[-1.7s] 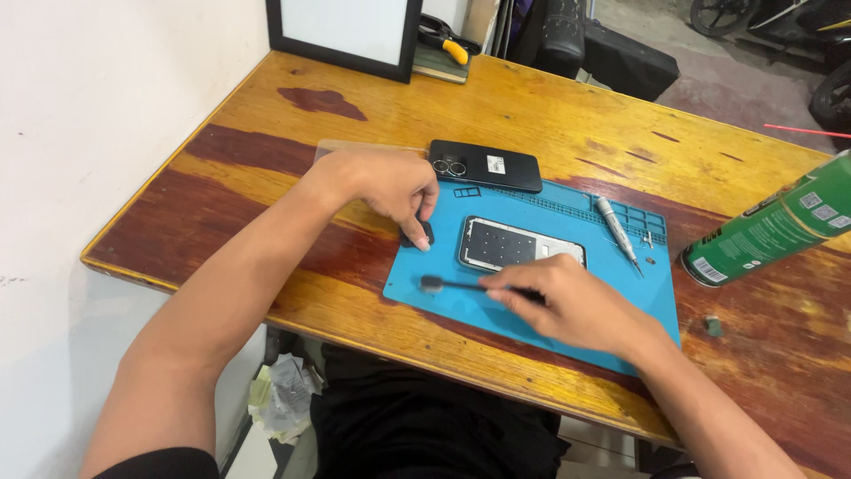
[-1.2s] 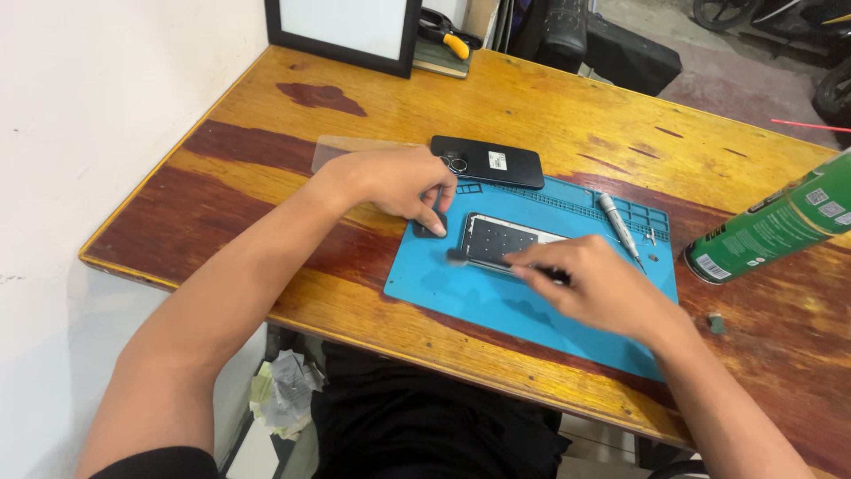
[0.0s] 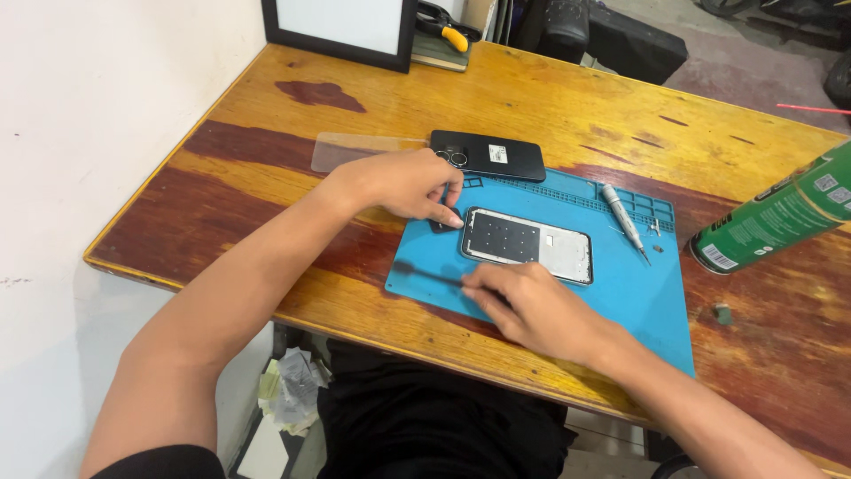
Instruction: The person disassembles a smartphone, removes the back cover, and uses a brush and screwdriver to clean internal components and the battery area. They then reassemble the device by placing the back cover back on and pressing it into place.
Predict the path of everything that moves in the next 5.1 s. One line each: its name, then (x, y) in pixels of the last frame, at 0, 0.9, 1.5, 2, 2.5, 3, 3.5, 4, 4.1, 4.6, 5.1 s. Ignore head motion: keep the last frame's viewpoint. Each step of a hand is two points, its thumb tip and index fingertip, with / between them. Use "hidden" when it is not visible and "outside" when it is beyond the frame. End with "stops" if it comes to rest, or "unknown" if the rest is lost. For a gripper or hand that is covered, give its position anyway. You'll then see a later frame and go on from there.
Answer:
black cleaning brush: (459, 282) (534, 283) (538, 259) (543, 261) (556, 263) (576, 262) (534, 235) (548, 229) (543, 227) (527, 226) (519, 256)
left hand: (454, 227)/(442, 204) (460, 224)/(449, 208) (457, 269)/(473, 210) (458, 267)/(475, 209) (457, 266)/(474, 209) (455, 267)/(474, 210) (456, 268)/(474, 209) (456, 270)/(469, 210) (456, 268)/(469, 211) (458, 268)/(473, 208) (445, 280)/(469, 212)
right hand: (465, 294)/(466, 287) (541, 287)/(562, 296) (537, 264)/(567, 275) (551, 268)/(587, 277) (558, 269)/(603, 274) (576, 266)/(623, 270) (531, 236)/(564, 245) (541, 233)/(577, 247) (540, 230)/(575, 244) (516, 231)/(547, 240) (507, 256)/(546, 263)

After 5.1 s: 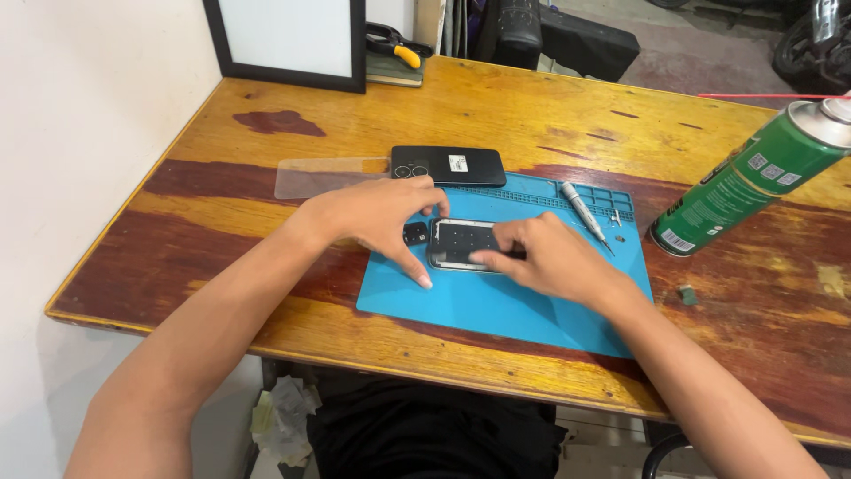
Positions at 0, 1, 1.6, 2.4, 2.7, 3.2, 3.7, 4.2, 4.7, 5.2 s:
black cleaning brush: (489, 255) (494, 231) (551, 226) (595, 225) (590, 222) (578, 186) (573, 200) (569, 208) stops
opened smartphone body: (489, 247) (489, 247) (489, 247) (489, 247) (489, 247) (495, 242) (463, 192) (444, 205) (455, 222) (459, 230)
silver precision screwdriver: (585, 216) (585, 216) (585, 216) (585, 216) (585, 216) (585, 216) (585, 216) (569, 193) (560, 170) (565, 201)
left hand: (419, 288)/(438, 217) (432, 275)/(437, 223) (431, 272)/(439, 219) (429, 274)/(439, 219) (429, 274)/(437, 219) (436, 258)/(444, 201) (432, 133)/(452, 132) (397, 124)/(477, 144) (420, 137)/(492, 163) (456, 177)/(477, 178)
right hand: (478, 257)/(517, 259) (488, 239)/(503, 237) (538, 238)/(570, 237) (565, 234)/(604, 239) (558, 230)/(593, 234) (562, 193)/(580, 191) (570, 213)/(600, 209) (569, 210)/(585, 207) (564, 175)/(589, 175) (546, 196)/(532, 203)

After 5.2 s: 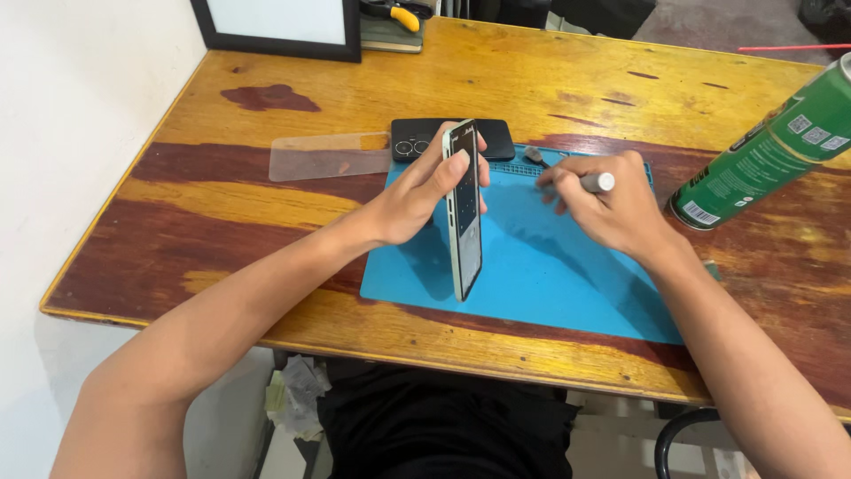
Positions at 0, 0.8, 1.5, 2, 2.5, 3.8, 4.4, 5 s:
silver precision screwdriver: (582, 185) (545, 216) (548, 218) (550, 229) (559, 216) (550, 250) stops
left hand: (457, 154)/(482, 153) (460, 155)/(485, 153) (460, 154)/(481, 156) (454, 153)/(477, 159) (480, 218)/(496, 159) (462, 230)/(499, 208) (477, 229)/(499, 219) (478, 223)/(499, 219)
right hand: (557, 170)/(542, 178) (516, 203)/(508, 187) (517, 203)/(511, 199) (513, 216)/(510, 224) (513, 196)/(534, 227) (515, 272)/(512, 267) (518, 270)/(512, 266) (521, 265)/(516, 266)

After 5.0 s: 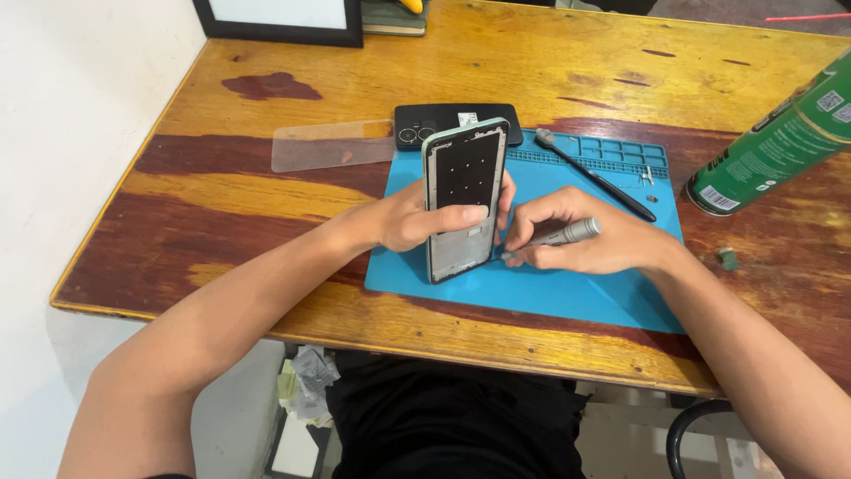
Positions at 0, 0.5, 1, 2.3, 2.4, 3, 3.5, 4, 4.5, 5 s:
opened smartphone body: (464, 201) (462, 201) (463, 202) (482, 196) (482, 196) (478, 193) (478, 192) (478, 194) (473, 191) (479, 199)
silver precision screwdriver: (556, 238) (557, 236) (525, 267) (526, 250) (523, 254) (513, 257) (511, 263) (512, 263) (503, 272) (514, 269)
left hand: (481, 214)/(503, 210) (478, 212)/(503, 209) (476, 213)/(503, 208) (436, 146)/(515, 172) (434, 142)/(518, 180) (428, 133)/(512, 191) (427, 134)/(515, 177) (429, 135)/(515, 187) (418, 136)/(509, 186) (422, 159)/(516, 192)
right hand: (526, 257)/(522, 258) (528, 257)/(526, 258) (506, 286)/(492, 276) (497, 250)/(487, 232) (491, 250)/(487, 236) (481, 254)/(487, 239) (477, 257)/(485, 244) (477, 259)/(483, 244) (471, 271)/(477, 254) (480, 260)/(488, 246)

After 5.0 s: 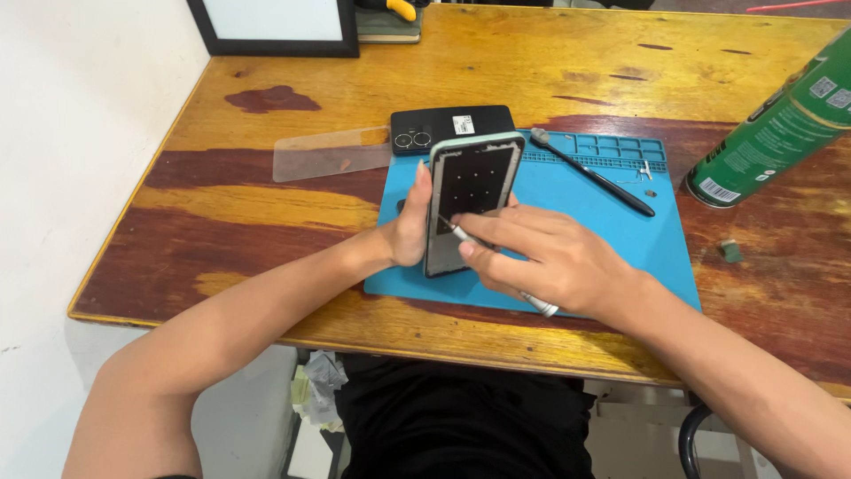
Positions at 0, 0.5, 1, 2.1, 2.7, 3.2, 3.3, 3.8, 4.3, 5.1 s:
silver precision screwdriver: (503, 270) (509, 247) (514, 239) (507, 228) (531, 213) (529, 210) (528, 207) (537, 227) (532, 251) (562, 231)
left hand: (411, 168)/(507, 194) (437, 189)/(497, 217) (423, 177)/(518, 190) (408, 166)/(496, 177) (418, 149)/(510, 177) (418, 143)/(511, 189) (418, 145)/(510, 184) (418, 149)/(501, 174) (420, 143)/(497, 179) (419, 138)/(495, 187)
right hand: (470, 263)/(476, 249) (490, 238)/(490, 230) (493, 206)/(503, 212) (490, 215)/(488, 196) (510, 187)/(512, 176) (506, 186)/(508, 174) (505, 178)/(513, 173) (512, 197)/(523, 198) (503, 236)/(512, 230) (524, 211)/(529, 215)

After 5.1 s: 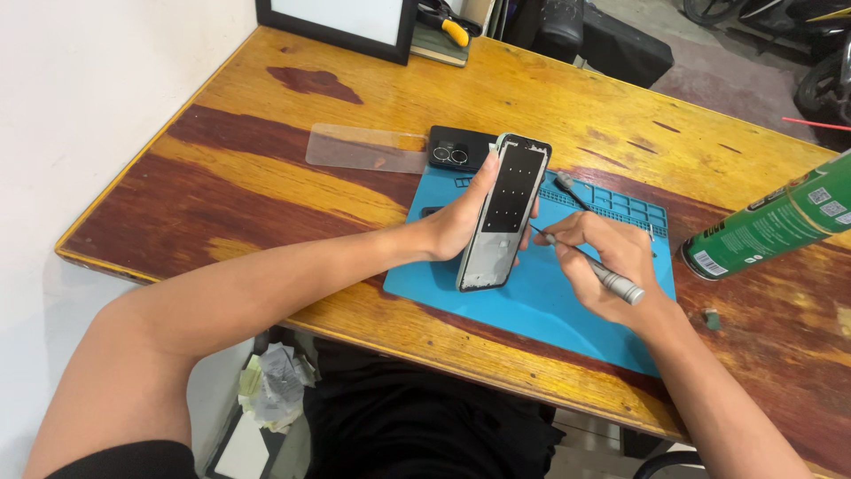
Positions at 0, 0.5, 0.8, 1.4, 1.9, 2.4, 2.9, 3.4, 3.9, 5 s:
black cleaning brush: (585, 206) (585, 206) (585, 206) (661, 168) (589, 232) (562, 265) (608, 235) (608, 253) (657, 249) (624, 245)
silver precision screwdriver: (596, 269) (597, 262) (616, 217) (629, 201) (565, 248) (543, 272) (571, 246) (569, 254) (595, 243) (592, 239)
left hand: (485, 152)/(534, 215) (486, 153)/(535, 216) (491, 143)/(548, 187) (469, 120)/(548, 175) (461, 121)/(541, 170) (465, 132)/(544, 182) (475, 133)/(541, 183) (472, 131)/(537, 192) (474, 132)/(529, 193) (521, 213)/(523, 193)
right hand: (563, 243)/(567, 248) (568, 235)/(574, 238) (611, 209)/(603, 184) (622, 198)/(625, 179) (542, 236)/(547, 247) (514, 266)/(534, 289) (549, 232)/(564, 257) (543, 249)/(565, 273) (564, 252)/(569, 253) (555, 252)/(590, 268)

